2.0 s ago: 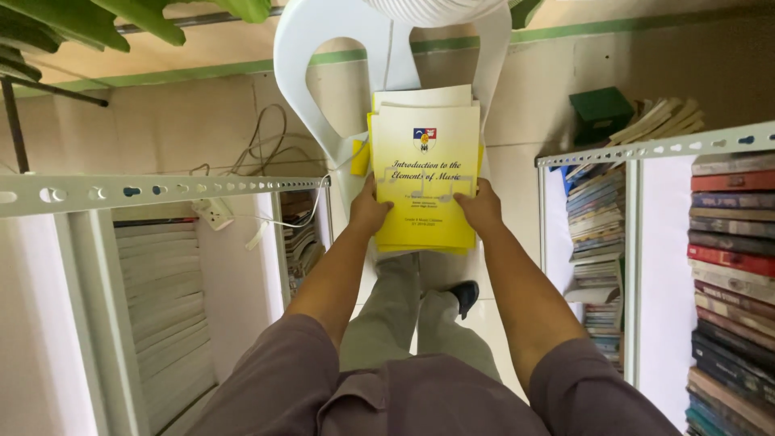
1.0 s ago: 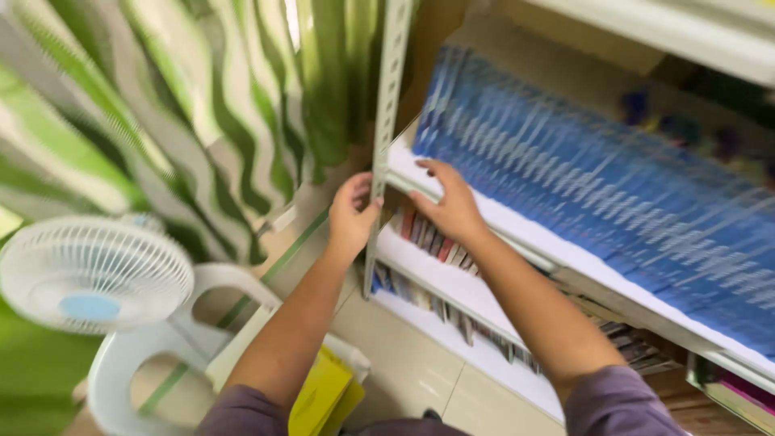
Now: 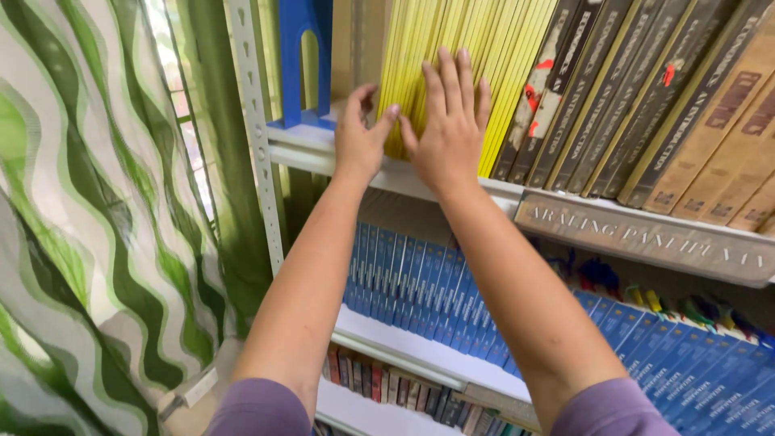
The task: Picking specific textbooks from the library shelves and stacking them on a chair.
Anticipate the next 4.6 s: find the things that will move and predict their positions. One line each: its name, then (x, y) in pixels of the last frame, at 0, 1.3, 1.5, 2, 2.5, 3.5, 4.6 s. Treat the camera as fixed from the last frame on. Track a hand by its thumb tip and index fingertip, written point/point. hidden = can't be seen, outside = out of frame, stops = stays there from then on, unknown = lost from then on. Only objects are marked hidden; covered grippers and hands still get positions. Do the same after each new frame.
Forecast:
stack of yellow music textbooks: (406, 58) (385, 88) (386, 89) (394, 119) (374, 159) (310, 102) (177, 304)
left hand: (393, 107)/(370, 83) (405, 119)/(368, 68) (410, 116)/(368, 62) (401, 123)/(364, 72) (381, 128)/(363, 122) (328, 160)/(285, 101) (160, 313)/(135, 238)
right hand: (402, 112)/(433, 62) (402, 147)/(428, 96) (400, 150)/(429, 96) (403, 164)/(435, 109) (417, 176)/(447, 128) (382, 118)/(433, 52) (273, 252)/(301, 212)

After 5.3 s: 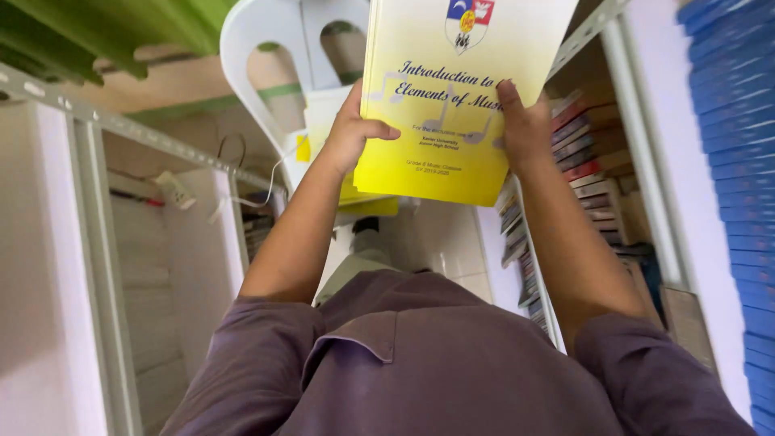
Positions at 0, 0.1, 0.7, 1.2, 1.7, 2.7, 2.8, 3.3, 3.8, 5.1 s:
stack of yellow music textbooks: (451, 97) (424, 112) (379, 155) (373, 143) (366, 141) (373, 128) stops
left hand: (391, 132)/(386, 75) (374, 151)/(371, 103) (354, 185)/(349, 165) (354, 170)/(342, 160) (335, 162)/(333, 164) (763, 66)/outside outside outside unknown
right hand: (500, 84)/(502, 71) (482, 100)/(472, 93) (411, 146)/(410, 151) (398, 137)/(400, 142) (400, 138)/(412, 127) (721, 44)/outside outside/(770, 8) outside unknown

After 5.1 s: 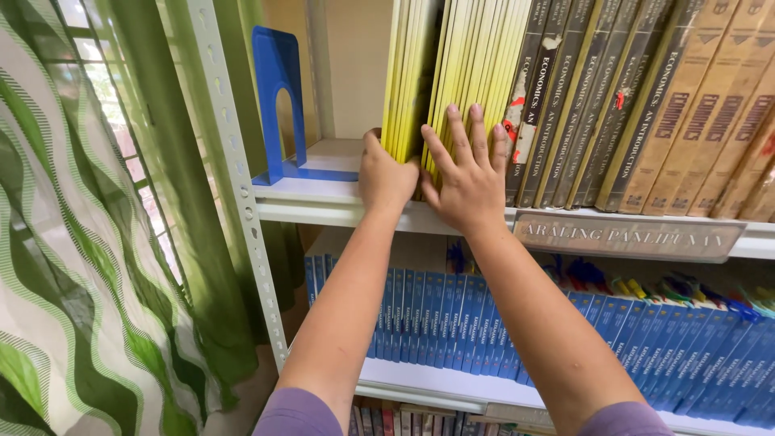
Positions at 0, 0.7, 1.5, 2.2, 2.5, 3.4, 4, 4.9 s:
stack of yellow music textbooks: (409, 79) (410, 60) (424, 60) (350, 140) (275, 282) outside outside outside
left hand: (413, 161)/(381, 132) (409, 134)/(370, 113) (407, 119)/(350, 96) (336, 226)/(274, 207) (265, 364)/(193, 341) outside outside outside
right hand: (423, 170)/(426, 126) (420, 176)/(427, 128) (435, 171)/(449, 118) (477, 144)/(452, 80) (435, 210)/(388, 136) outside outside outside

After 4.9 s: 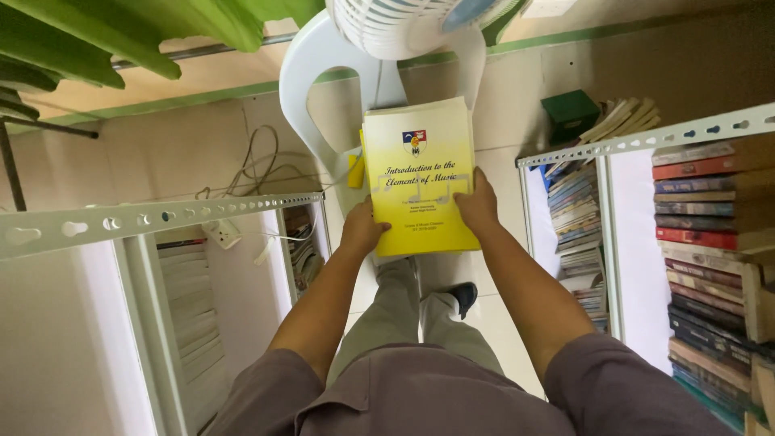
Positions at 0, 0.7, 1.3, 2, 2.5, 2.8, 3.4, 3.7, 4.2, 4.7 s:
stack of yellow music textbooks: (420, 182) outside stops
left hand: (390, 227)/(378, 199) (422, 210)/(418, 175) outside unknown
right hand: (456, 194)/(468, 169) (501, 213)/(523, 198) outside unknown

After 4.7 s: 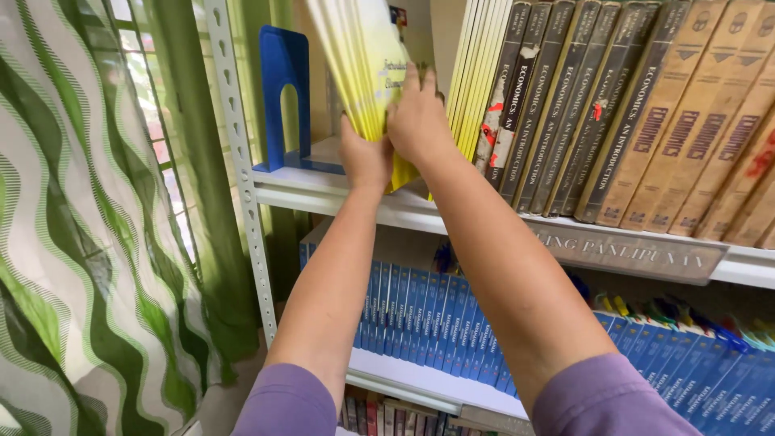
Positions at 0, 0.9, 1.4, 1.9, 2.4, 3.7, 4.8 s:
stack of yellow music textbooks: (373, 73) (319, 164) (201, 319) outside outside outside outside
left hand: (394, 122)/(365, 111) (259, 214)/(256, 165) (114, 360)/(137, 305) outside outside outside outside
right hand: (392, 105)/(419, 61) (374, 124)/(386, 106) (266, 263)/(287, 248) outside outside outside outside

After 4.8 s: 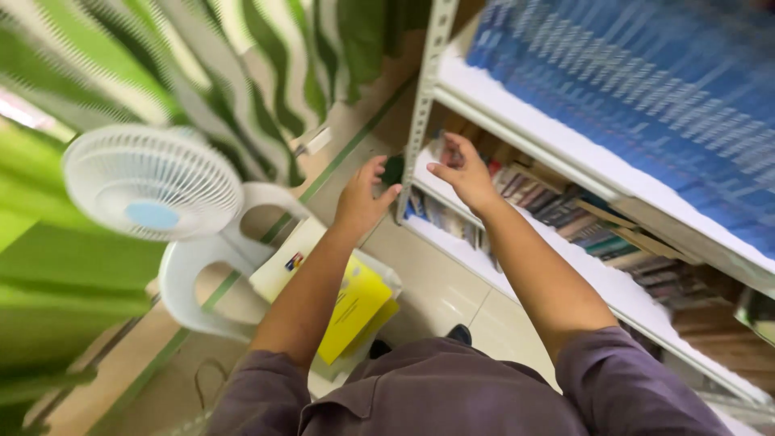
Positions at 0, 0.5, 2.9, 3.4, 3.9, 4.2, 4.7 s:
left hand: (397, 189)/(381, 158) outside outside outside outside outside outside
right hand: (430, 168)/(445, 136) outside unknown

